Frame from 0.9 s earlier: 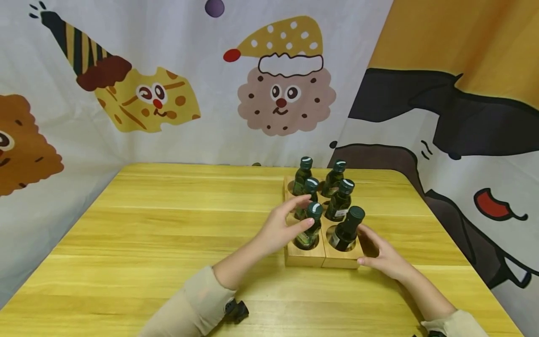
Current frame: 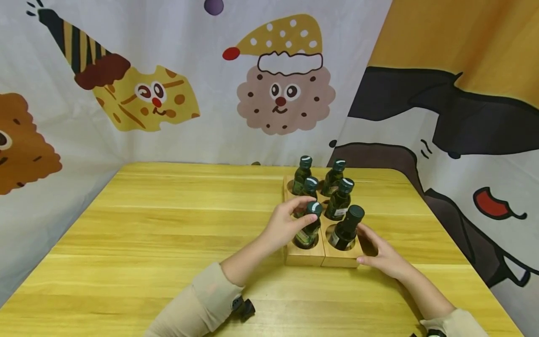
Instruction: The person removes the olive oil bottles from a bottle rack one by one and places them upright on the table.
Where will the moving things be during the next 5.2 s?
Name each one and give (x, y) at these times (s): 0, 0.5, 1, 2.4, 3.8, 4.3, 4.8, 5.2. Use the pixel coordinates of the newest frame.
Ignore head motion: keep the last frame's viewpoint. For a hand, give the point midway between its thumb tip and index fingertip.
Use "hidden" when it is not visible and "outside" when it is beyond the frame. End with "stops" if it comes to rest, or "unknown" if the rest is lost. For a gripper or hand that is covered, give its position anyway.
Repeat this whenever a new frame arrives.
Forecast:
small green olive oil bottle: (309, 227) (309, 226) (307, 219) (276, 177) (265, 171) (264, 178) (265, 181) (265, 183)
left hand: (320, 209) (318, 207) (316, 199) (282, 152) (270, 149) (268, 157) (268, 162) (268, 164)

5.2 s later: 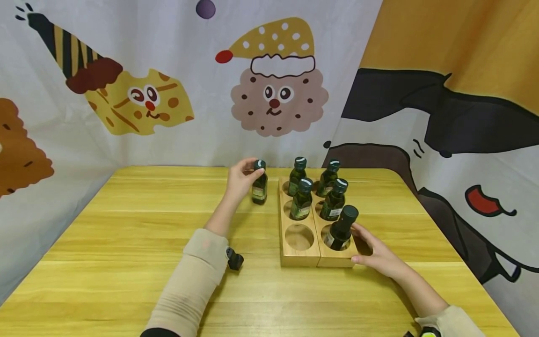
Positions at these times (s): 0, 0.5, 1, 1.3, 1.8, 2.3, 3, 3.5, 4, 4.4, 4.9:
small green olive oil bottle: (302, 201) (302, 201) (302, 201) (302, 201) (302, 201) (302, 201) (302, 200) (302, 198) (301, 194) (290, 193) (272, 190)
left hand: (263, 165) (263, 155) (279, 156) (291, 165) (305, 178) (310, 181) (311, 181) (311, 176) (310, 169) (299, 168) (277, 164)

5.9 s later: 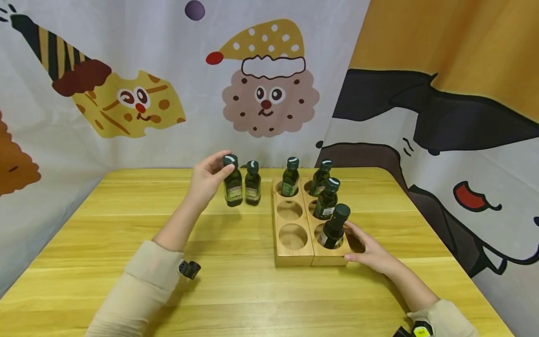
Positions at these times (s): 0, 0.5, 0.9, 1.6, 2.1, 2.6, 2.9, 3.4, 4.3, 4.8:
small green olive oil bottle: (232, 183) (227, 175) (225, 171) (228, 178) (228, 182) stops
left hand: (234, 159) (228, 149) (226, 148) (228, 158) (229, 162) (230, 164) (229, 157) (248, 148) (291, 157) (294, 160)

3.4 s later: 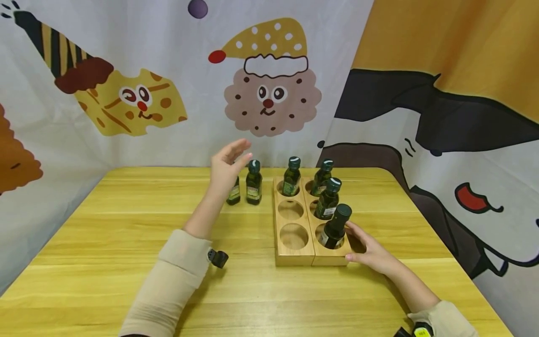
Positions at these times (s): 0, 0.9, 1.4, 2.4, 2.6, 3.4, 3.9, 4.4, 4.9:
small green olive oil bottle: (291, 178) (291, 178) (291, 178) (292, 178) (291, 177) (289, 171) (285, 176) (273, 178) (252, 172)
left hand: (250, 147) (292, 156) (296, 159) (298, 160) (297, 159) (296, 148) (292, 151) (279, 153) (255, 148)

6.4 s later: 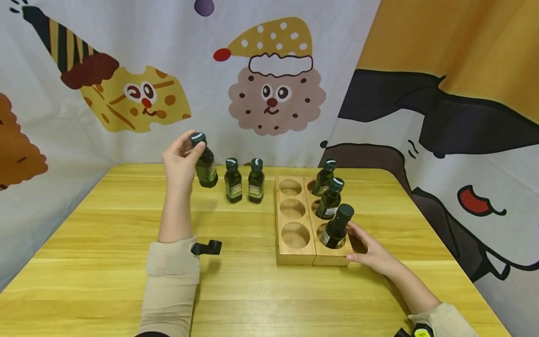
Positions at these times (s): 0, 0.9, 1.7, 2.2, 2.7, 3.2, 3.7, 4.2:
small green olive oil bottle: (205, 163) (205, 174) (208, 181) stops
left hand: (201, 136) (202, 152) (206, 160) (205, 159) (198, 147) (218, 136) (276, 156) (326, 190)

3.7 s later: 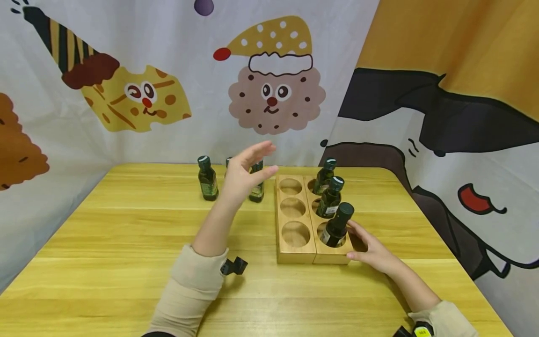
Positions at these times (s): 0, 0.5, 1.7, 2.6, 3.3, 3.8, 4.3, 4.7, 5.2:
dark olive oil bottle with white label: (336, 227) (336, 227) (337, 227) (334, 222) (316, 200) (295, 187) (274, 180) (261, 182) (257, 192)
left hand: (276, 155) (326, 189) (351, 210) (349, 201) (327, 176) (303, 162) (281, 154) (268, 157) (261, 169)

